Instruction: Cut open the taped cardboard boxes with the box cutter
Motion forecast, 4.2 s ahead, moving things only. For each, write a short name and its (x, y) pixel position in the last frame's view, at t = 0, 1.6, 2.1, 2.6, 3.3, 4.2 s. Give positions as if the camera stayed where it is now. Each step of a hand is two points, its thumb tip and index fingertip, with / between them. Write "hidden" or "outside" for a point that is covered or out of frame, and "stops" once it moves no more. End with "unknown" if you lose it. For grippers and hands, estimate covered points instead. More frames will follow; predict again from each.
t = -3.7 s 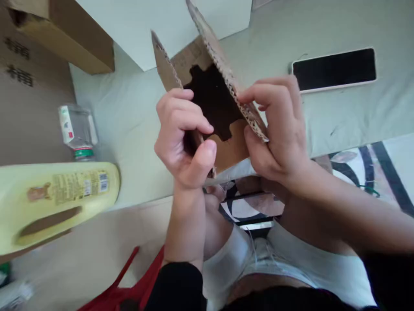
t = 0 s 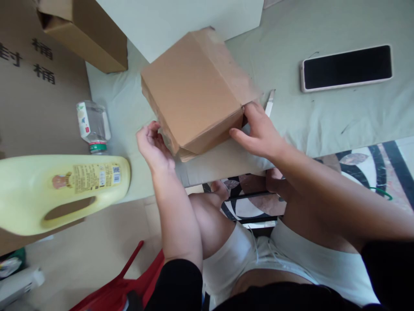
small brown cardboard box: (194, 93) (215, 116) (197, 108) (227, 131) (208, 97) hidden
right hand: (229, 134)/(229, 116) (288, 90)/(287, 116) (277, 91)/(269, 111) (285, 94)/(266, 106) (302, 63)/(287, 73) unknown

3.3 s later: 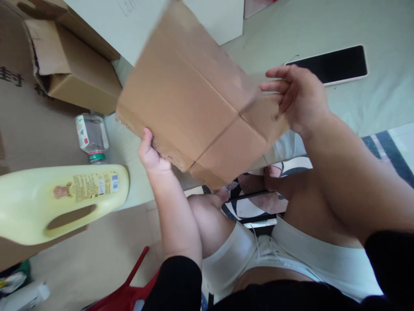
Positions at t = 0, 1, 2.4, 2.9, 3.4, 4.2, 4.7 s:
small brown cardboard box: (76, 71) (76, 71) (76, 71) (88, 79) (98, 86) (103, 85) (173, 99)
left hand: (146, 126)/(155, 121) (123, 121)/(148, 118) (103, 142)/(118, 137) (92, 144)/(114, 136) (86, 150)/(111, 140) (91, 153)/(110, 146) (83, 156)/(96, 146)

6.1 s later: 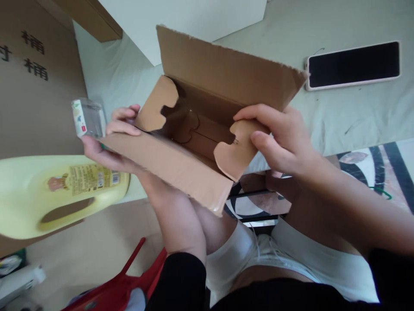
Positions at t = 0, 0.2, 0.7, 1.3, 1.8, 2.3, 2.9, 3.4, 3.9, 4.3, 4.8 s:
small brown cardboard box: (201, 121) (201, 128) (199, 137) (211, 136) (213, 133) (209, 134) (218, 128) (218, 117) (211, 142) (216, 148) (217, 143)
left hand: (43, 154)/(133, 143) (49, 153)/(152, 147) (53, 155)/(165, 141) (67, 158)/(170, 148) (52, 171)/(165, 138) (23, 186)/(147, 148) (110, 168)/(124, 144) (117, 145)/(139, 123) (96, 139)/(129, 121) (150, 147)/(126, 111) (108, 127)/(162, 136)
right hand: (254, 136)/(235, 125) (262, 130)/(252, 119) (274, 128)/(266, 130) (289, 122)/(265, 125) (281, 127)/(269, 128) (284, 126)/(271, 129) (328, 102)/(296, 121) (269, 123)/(281, 76) (260, 191)/(273, 89) (292, 154)/(254, 142) (262, 155)/(261, 114)

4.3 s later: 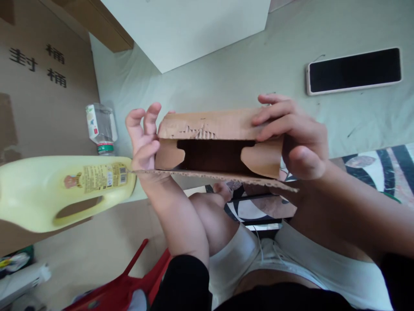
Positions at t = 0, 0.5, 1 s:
small brown cardboard box: (220, 149) (221, 143) (212, 129)
left hand: (159, 148)/(139, 115) (123, 130)/(170, 138) (157, 143)/(161, 136)
right hand: (291, 154)/(256, 143) (263, 156)/(262, 118) (282, 109)/(270, 88)

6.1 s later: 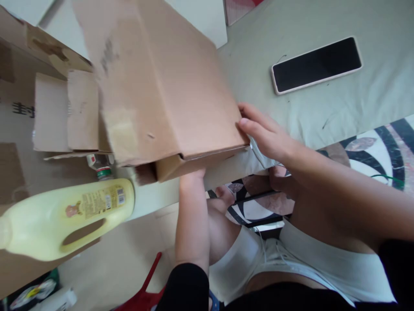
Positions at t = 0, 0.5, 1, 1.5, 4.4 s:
small brown cardboard box: (171, 95) (183, 104) (186, 106) (190, 105) (186, 124)
left hand: (167, 135)/(180, 119) (145, 150)/(156, 137) (151, 152)/(163, 141) (158, 150)/(164, 141) (137, 154)/(158, 146)
right hand: (236, 119)/(224, 116) (228, 128)/(226, 113) (229, 137)/(240, 115) (227, 143)/(232, 104) (244, 110)/(239, 118)

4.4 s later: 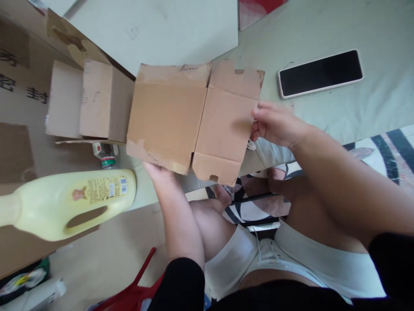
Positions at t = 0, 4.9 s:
small brown cardboard box: (92, 102) (149, 126)
right hand: (251, 108)/(245, 117) (230, 147)/(209, 131)

